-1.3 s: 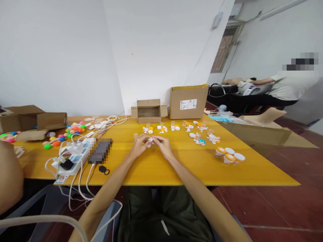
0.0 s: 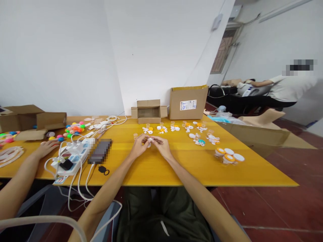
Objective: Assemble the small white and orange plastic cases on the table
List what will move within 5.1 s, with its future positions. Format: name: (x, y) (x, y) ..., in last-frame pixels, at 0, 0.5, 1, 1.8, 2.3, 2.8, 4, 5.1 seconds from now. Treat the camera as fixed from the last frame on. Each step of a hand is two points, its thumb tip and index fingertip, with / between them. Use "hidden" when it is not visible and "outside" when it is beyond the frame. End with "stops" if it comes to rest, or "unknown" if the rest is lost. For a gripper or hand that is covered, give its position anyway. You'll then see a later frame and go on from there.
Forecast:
left hand: (151, 140)/(151, 140) (151, 140)/(149, 140) (152, 140)/(149, 140) (152, 140)/(148, 140) (153, 140)/(149, 140) (151, 140)/(150, 138) (153, 149)/(152, 142) (154, 149)/(153, 142)

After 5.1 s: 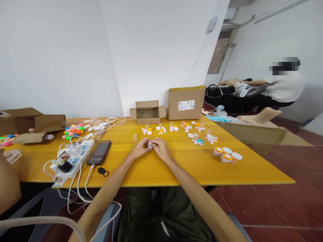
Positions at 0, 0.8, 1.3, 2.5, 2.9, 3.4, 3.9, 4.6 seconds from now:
clear plastic cup cover: (135, 137) (135, 137) (135, 137) (146, 130) (149, 136) (149, 142) (150, 142) (152, 141)
right hand: (149, 143)/(145, 144) (150, 144)/(146, 145) (150, 144)/(146, 145) (146, 135)/(144, 133) (150, 141)/(147, 139) (151, 144)/(146, 144) (150, 144)/(147, 145) (150, 145)/(151, 143)

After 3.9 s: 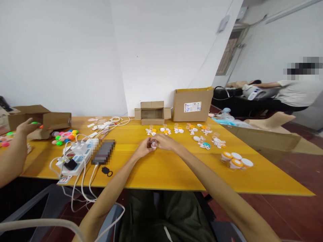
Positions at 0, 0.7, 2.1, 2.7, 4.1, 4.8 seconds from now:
left hand: (157, 150)/(154, 143) (156, 144)/(153, 141) stops

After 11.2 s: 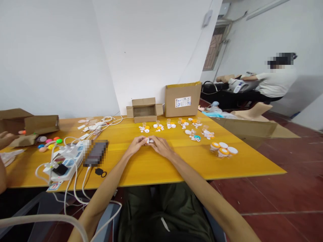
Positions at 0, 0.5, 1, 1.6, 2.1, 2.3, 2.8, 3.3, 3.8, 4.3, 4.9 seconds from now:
small white and orange plastic case: (150, 141) (152, 141) (186, 145) (209, 147) stops
bunch of small white plastic parts: (144, 130) (144, 130) (144, 130) (144, 130) (144, 130) (144, 130) (144, 130) (143, 130) (143, 129) (139, 130) (136, 138)
left hand: (149, 140)/(148, 142) (151, 141)/(150, 142) (150, 141)/(150, 143) (150, 142)/(149, 144) (148, 140)/(147, 143) (142, 135)/(141, 138) (129, 131)/(130, 134) (130, 133)/(132, 135) (129, 133)/(131, 135) (127, 133)/(129, 135) (133, 138)/(133, 135)
right hand: (148, 144)/(146, 141) (151, 146)/(148, 140) (180, 147)/(182, 143) (204, 146)/(207, 143) (203, 145)/(207, 138) (198, 142)/(201, 132) (143, 131)/(148, 124) (143, 128)/(146, 125) (138, 127)/(143, 123) (136, 131)/(136, 129) (134, 138)/(130, 136)

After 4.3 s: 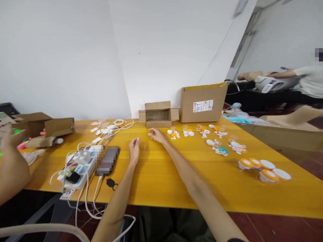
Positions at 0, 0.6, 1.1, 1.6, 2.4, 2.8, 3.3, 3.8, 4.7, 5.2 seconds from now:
bunch of small white plastic parts: (151, 135) (149, 145) (153, 148) (157, 148) (157, 148) (157, 148) (157, 148) (157, 148) (160, 149) (163, 149)
left hand: (138, 138)/(140, 140) (145, 144)/(145, 140) (149, 147)/(149, 142) (150, 148)/(151, 145) (147, 148)/(149, 148) (146, 145)/(146, 145) (148, 145)/(148, 146) (149, 147)/(150, 148) (149, 149)/(151, 150) (157, 153)/(158, 153)
right hand: (148, 135)/(148, 134) (146, 144)/(142, 141) (150, 144)/(147, 141) (155, 142)/(153, 137) (157, 142)/(153, 137) (155, 144)/(150, 143) (158, 142)/(152, 142) (160, 144)/(153, 142) (159, 150)/(155, 149) (162, 151)/(160, 150)

